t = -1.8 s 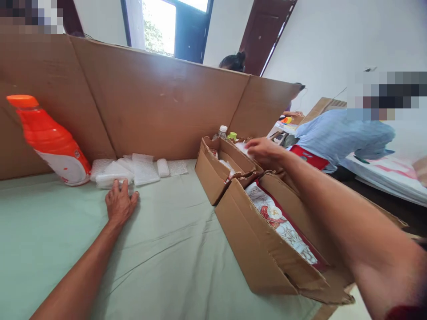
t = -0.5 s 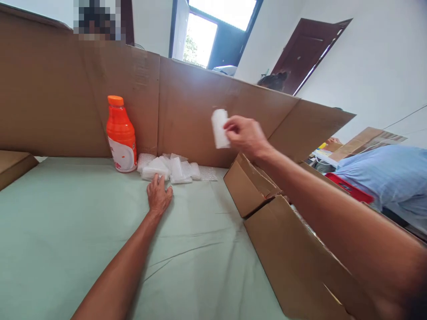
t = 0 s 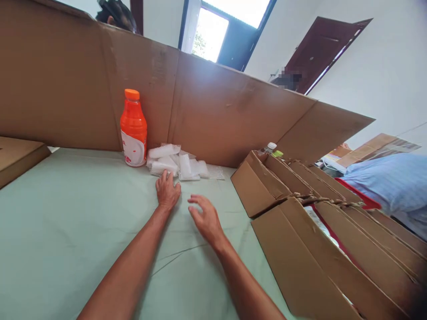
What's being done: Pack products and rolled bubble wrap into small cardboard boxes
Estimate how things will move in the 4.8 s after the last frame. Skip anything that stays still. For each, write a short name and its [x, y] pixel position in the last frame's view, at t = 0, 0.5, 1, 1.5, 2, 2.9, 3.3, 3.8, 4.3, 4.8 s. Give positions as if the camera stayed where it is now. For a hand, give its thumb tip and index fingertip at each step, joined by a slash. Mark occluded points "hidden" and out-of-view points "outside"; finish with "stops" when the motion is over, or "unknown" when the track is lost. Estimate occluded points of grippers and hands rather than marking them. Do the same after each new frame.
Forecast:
cardboard box with white snack bags: [307, 262] [307, 262] [307, 262] [309, 260] outside [131, 238] [110, 223] [108, 222] [103, 225] [104, 220]
bubble wrap strip: [163, 169] [163, 169] [163, 169] [163, 169] [163, 169] hidden hidden [196, 229] [197, 256] [197, 253]
left hand: [175, 182]/[172, 172] [186, 193]/[181, 180] outside/[214, 290] outside outside [96, 305]/[81, 276] [87, 268]/[69, 253] [79, 273]/[61, 258] unknown
right hand: [192, 206]/[186, 199] [191, 260]/[192, 237] outside [374, 310]/[380, 282] outside [179, 282]/[175, 247] [176, 198]/[173, 188] [215, 245]/[214, 240] [157, 233]/[155, 207] [206, 260]/[204, 257]

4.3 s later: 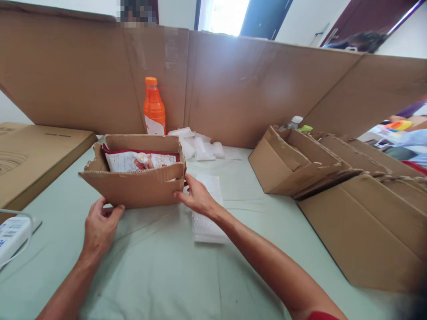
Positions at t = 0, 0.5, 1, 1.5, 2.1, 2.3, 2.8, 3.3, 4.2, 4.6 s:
cardboard box with white snack bags: [139, 175] [139, 172] [139, 172] [139, 172] [139, 172] [139, 172] [139, 172] [139, 172] [145, 169] [143, 169]
bubble wrap strip: [209, 213] [209, 213] [215, 244] [214, 238] [213, 247] [206, 268] [201, 277] [189, 282] [134, 134] [126, 162]
right hand: [176, 193]/[175, 175] [218, 222]/[217, 219] [231, 293]/[228, 296] [223, 290]/[217, 280] [224, 290]/[215, 279] [226, 298]/[219, 282] [216, 292]/[208, 271] [204, 287]/[196, 270] [158, 141]/[157, 143] [144, 158]/[145, 159]

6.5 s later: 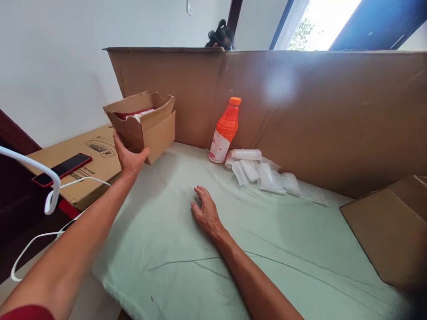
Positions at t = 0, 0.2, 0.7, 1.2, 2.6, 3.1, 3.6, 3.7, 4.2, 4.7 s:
cardboard box with white snack bags: [152, 138] [142, 129] [143, 125] [155, 131] stops
cardboard box with red snack bags: [390, 231] [390, 231] [390, 231] [390, 231] [306, 302] [228, 198] [234, 198] [238, 200] [248, 208] [248, 208]
bubble wrap strip: [292, 184] [292, 184] [292, 184] [292, 184] [292, 184] [292, 184] [299, 185] [321, 190] [338, 299] outside
right hand: [193, 205]/[192, 190] [195, 204]/[191, 193] [196, 203]/[191, 194] [185, 258]/[187, 240] outside [306, 255]/[276, 237] [308, 194]/[306, 192] [329, 202]/[324, 198] outside/[353, 304] outside

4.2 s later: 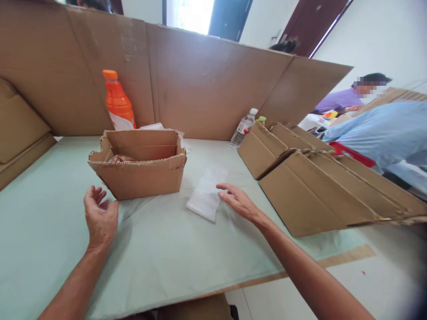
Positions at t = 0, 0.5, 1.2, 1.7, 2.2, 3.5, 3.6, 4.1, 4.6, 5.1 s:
bubble wrap strip: [207, 193] [200, 208] [194, 233] [193, 227] [200, 224] [195, 237] [197, 239] [192, 236] [193, 252] [239, 170]
left hand: [118, 199]/[93, 185] [129, 244]/[126, 221] [123, 183]/[109, 170] [141, 254]/[156, 238] [181, 242]/[183, 217] [187, 259]/[192, 239] [188, 266]/[197, 244] [172, 251]/[161, 225] [172, 247]/[164, 214] [118, 184]/[133, 182]
right hand: [218, 196]/[214, 191] [204, 249]/[200, 220] [177, 181]/[175, 167] [212, 273]/[189, 263] [216, 258]/[216, 236] [212, 271]/[203, 260] [211, 267]/[203, 257] [204, 250]/[198, 242] [200, 255]/[194, 253] [232, 186]/[234, 176]

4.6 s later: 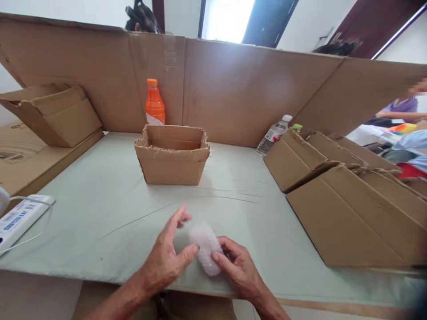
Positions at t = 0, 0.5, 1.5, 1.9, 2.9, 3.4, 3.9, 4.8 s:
cardboard box with red snack bags: [173, 156] [172, 160] [161, 196] [179, 182] [31, 130] outside [2, 144] [49, 139]
bubble wrap strip: [206, 248] [262, 174] [168, 188] [180, 175] hidden hidden hidden hidden
left hand: [187, 238]/[183, 206] [150, 172]/[162, 173] [124, 228]/[106, 200] [152, 207]/[140, 187] [47, 164]/outside [6, 174]/outside unknown
right hand: [213, 252]/[207, 250] [253, 187]/[256, 179] [216, 215]/[217, 201] [204, 200]/[207, 197] [87, 141]/[94, 124] [52, 158]/[58, 140] [84, 184]/[78, 176] [351, 206]/[380, 214]

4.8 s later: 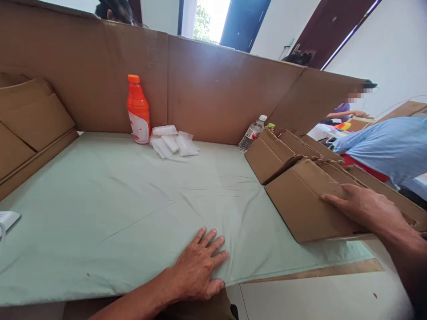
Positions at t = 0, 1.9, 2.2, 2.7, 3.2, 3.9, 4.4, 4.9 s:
cardboard box with white carton: [317, 203] [154, 158] [159, 158] [159, 160] [159, 160] [153, 159] stops
bubble wrap strip: [187, 145] hidden [210, 185] [203, 210] stops
bubble wrap strip: hidden hidden hidden hidden hidden hidden [202, 148] [217, 170]
left hand: [223, 287]/[230, 254] [148, 185]/[138, 180] [146, 185]/[138, 179] [141, 189]/[135, 173] [141, 188]/[134, 172] [142, 188]/[134, 177] stops
right hand: [315, 192]/[335, 197] [203, 141]/[198, 139] [224, 189]/[212, 189] [216, 221]/[217, 199] [214, 211]/[208, 206] [213, 159]/[209, 160] [208, 155]/[205, 156] [228, 163]/[228, 160]

